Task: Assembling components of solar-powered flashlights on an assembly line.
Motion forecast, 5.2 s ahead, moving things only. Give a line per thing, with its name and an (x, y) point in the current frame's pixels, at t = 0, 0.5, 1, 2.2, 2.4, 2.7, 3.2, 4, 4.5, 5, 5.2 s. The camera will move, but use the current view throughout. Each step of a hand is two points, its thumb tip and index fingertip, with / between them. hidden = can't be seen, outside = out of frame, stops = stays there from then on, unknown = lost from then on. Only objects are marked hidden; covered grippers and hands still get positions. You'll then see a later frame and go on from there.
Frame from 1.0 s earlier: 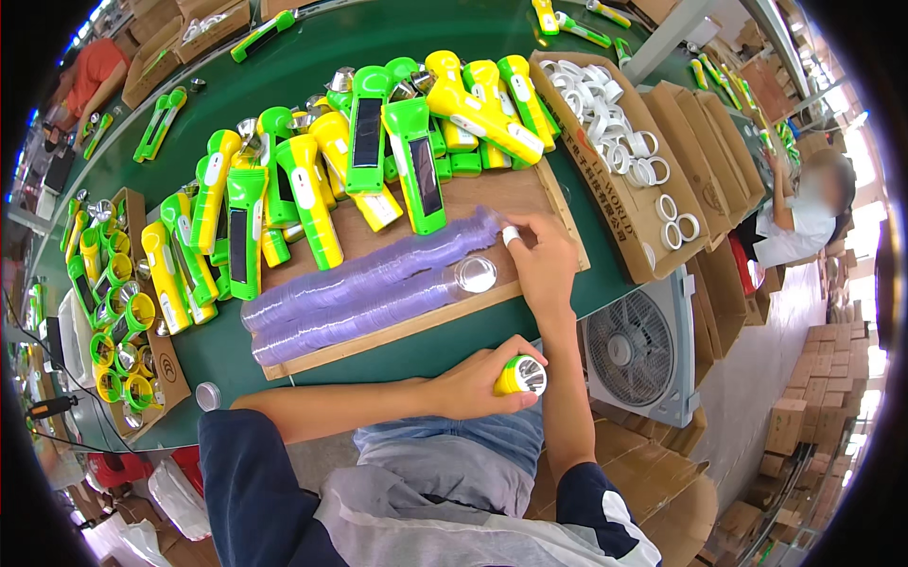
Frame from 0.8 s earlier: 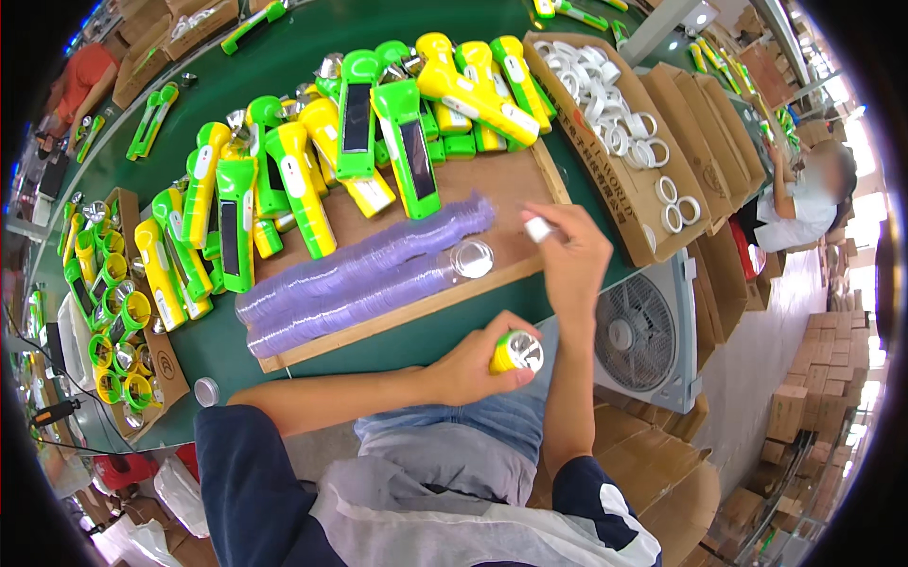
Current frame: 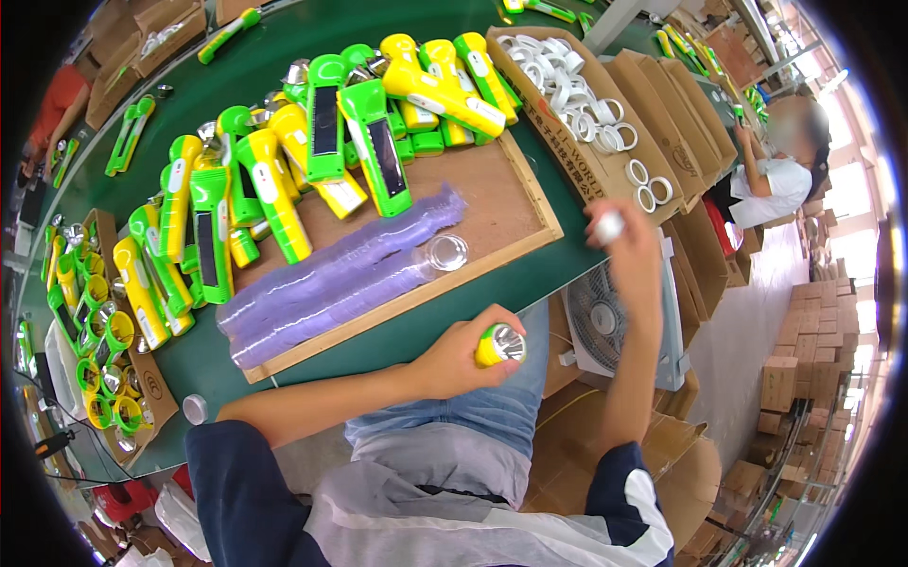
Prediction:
yellow and green flashlight: (495, 347) (501, 343) (464, 377) (518, 368) (531, 365) (553, 432) (548, 394) (478, 372) (451, 371) (511, 380) (488, 334)
white plastic ring: hidden (627, 140) (506, 323) hidden hidden hidden hidden hidden (487, 308) (539, 325) (508, 293)
left hand: (514, 368)/(520, 331) (528, 363)/(526, 331) (523, 361)/(523, 348) (520, 378)/(522, 376) (520, 398)/(515, 359) (549, 455)/(547, 447) (537, 421)/(525, 398) (469, 393)/(462, 375) (472, 400)/(466, 382) (485, 379)/(506, 390) (489, 358)/(471, 333)
right hand: (607, 224)/(597, 212) (633, 152)/(634, 145) (497, 360)/(539, 314) (578, 345)/(565, 315) (585, 329)/(534, 321) (615, 402)/(575, 409) (606, 376)/(574, 358) (530, 334)/(504, 345) (582, 266)/(486, 287) (584, 329)/(538, 297) (562, 279)/(531, 264)

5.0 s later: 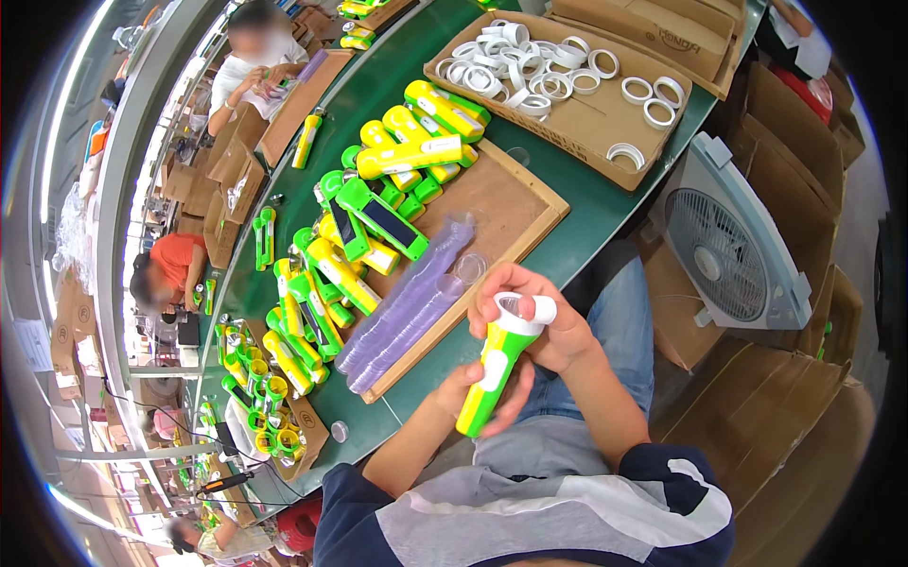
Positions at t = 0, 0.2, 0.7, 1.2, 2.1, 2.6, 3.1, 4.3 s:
yellow and green flashlight: (495, 369) (498, 330) (486, 353) (486, 351) (508, 390) (500, 386) (522, 388) (282, 186)
white plastic ring: (516, 312) (507, 288) (501, 332) (507, 335) (511, 385) (507, 365) (548, 334) (267, 157)
left hand: (481, 371)/(529, 378) (511, 351)/(514, 330) (504, 369)/(502, 336) (511, 370)/(495, 328) (532, 420)/(536, 385) (488, 430)/(519, 414) (551, 401)/(555, 394) (287, 177)/(296, 175)
right hand: (540, 306)/(491, 290) (539, 259)/(506, 258) (506, 324)/(474, 313) (488, 338)/(485, 302) (511, 392)/(475, 372) (500, 363)/(465, 355) (545, 365)/(510, 329) (535, 252)/(530, 250)

